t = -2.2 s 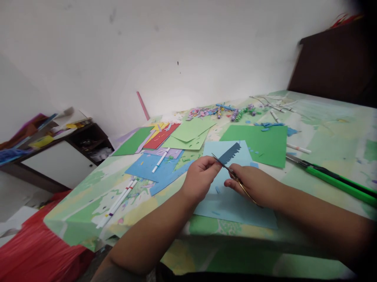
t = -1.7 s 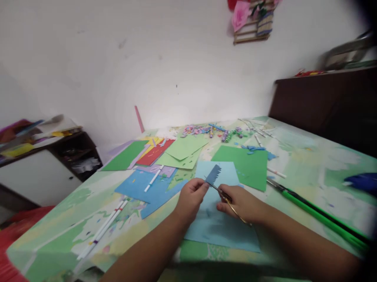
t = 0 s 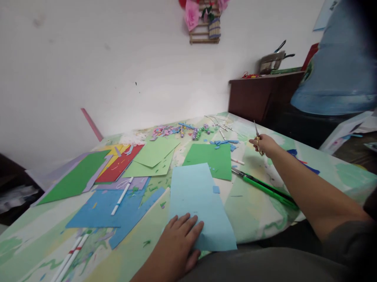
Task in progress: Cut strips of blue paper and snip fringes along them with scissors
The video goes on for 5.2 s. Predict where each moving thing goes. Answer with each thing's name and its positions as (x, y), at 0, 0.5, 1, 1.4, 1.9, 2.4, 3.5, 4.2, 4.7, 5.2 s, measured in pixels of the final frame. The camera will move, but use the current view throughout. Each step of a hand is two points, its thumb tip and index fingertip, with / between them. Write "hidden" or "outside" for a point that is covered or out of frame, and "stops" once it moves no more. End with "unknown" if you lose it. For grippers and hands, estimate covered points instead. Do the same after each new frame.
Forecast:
gold-handled scissors: (258, 139) (245, 140) (221, 159) (215, 183) (214, 185) (225, 176) (192, 167) (198, 182) stops
long blue paper strip: (135, 219) (135, 219) (135, 219) (135, 219) (135, 219) (145, 203) (163, 193) (175, 195) stops
left hand: (195, 253)/(201, 224) (187, 262)/(189, 245) (192, 254)/(188, 243) (179, 245)/(174, 237) (180, 204)/(177, 196) (154, 206)/(150, 207) (168, 175)/(166, 171) (180, 178)/(182, 181) stops
right hand: (249, 141)/(250, 140) (240, 140)/(242, 138) (218, 169)/(222, 167) (216, 191)/(218, 188) (218, 189)/(219, 189) (218, 182)/(227, 182) (186, 176)/(188, 169) (193, 193)/(196, 188) stops

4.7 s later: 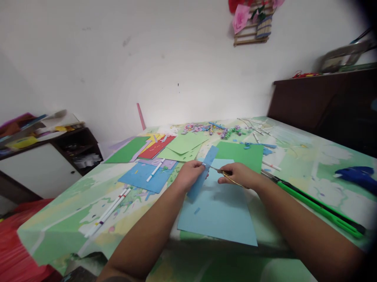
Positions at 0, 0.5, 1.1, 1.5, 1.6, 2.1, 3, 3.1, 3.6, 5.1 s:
gold-handled scissors: (223, 172) (222, 173) (223, 173) (232, 160) (233, 158) (235, 157) (237, 160) (237, 161) (224, 169) (223, 176)
long blue paper strip: (201, 175) (202, 173) (201, 173) (192, 171) (190, 173) (176, 180) stops
short blue paper piece: hidden hidden hidden (219, 175) (219, 175) (219, 170) (212, 159) (211, 159) (205, 154) (210, 159)
left hand: (206, 167)/(208, 171) (206, 166)/(206, 169) (207, 166)/(207, 168) (193, 171)/(194, 169) (198, 170)/(199, 165) (218, 173)/(217, 173) (218, 165)/(216, 164) (219, 164)/(217, 165) (212, 160)/(208, 165) (214, 167)/(210, 173)
right hand: (217, 182)/(219, 179) (217, 182)/(221, 180) (218, 183)/(223, 180) (224, 164)/(225, 164) (225, 160)/(227, 158) (224, 160)/(227, 159) (222, 161)/(230, 159) (221, 161)/(230, 160) (213, 172)/(218, 172) (211, 175)/(215, 180)

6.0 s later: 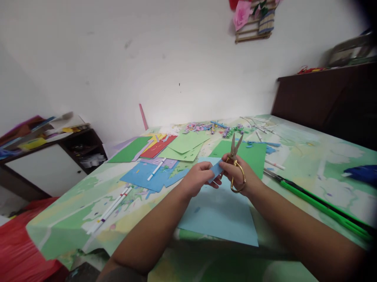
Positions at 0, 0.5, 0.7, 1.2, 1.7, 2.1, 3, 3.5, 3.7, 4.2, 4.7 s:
gold-handled scissors: (234, 161) (227, 164) (227, 166) (222, 171) (222, 175) (222, 174) (224, 175) (224, 173) (223, 173) (221, 176) (220, 176)
short blue paper piece: (216, 171) (212, 177) (206, 171) (206, 166) (206, 166) (206, 167) (206, 175) (208, 170) stops
left hand: (214, 176)/(216, 175) (222, 173)/(220, 178) (214, 168)/(214, 169) (211, 164)/(212, 172) (211, 167)/(212, 177) (211, 168)/(212, 177) (214, 171)/(212, 178) (212, 169)/(211, 179) (210, 170)/(211, 181) stops
right hand: (220, 162)/(222, 164) (219, 167)/(219, 168) (218, 171)/(220, 169) (215, 180)/(223, 179) (215, 183)/(218, 181) (214, 184)/(222, 183) (215, 190)/(225, 181) (216, 187)/(223, 177) (215, 186)/(222, 178) (215, 188)/(220, 182) (215, 189)/(219, 184)

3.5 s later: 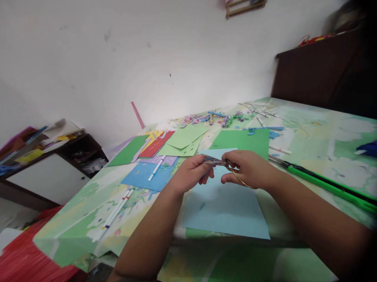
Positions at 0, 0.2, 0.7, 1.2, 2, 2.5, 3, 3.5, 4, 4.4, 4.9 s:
right hand: (220, 180)/(226, 169) (219, 179)/(225, 170) (218, 181)/(223, 174) (218, 183)/(223, 176) (217, 182)/(224, 176) (216, 184)/(225, 177) (216, 183)/(225, 175) (216, 186)/(225, 176) (219, 189)/(225, 174) (218, 181)/(222, 172) (218, 185)/(223, 176)

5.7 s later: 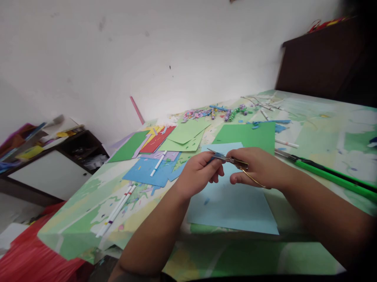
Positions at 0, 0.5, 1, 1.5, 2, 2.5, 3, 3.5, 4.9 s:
right hand: (226, 180)/(236, 170) (227, 179)/(229, 169) (225, 180)/(234, 173) (225, 181)/(239, 170) (225, 179)/(235, 172) (225, 182)/(237, 171) (225, 179)/(229, 170) (224, 179)/(233, 171) (222, 183)/(228, 169)

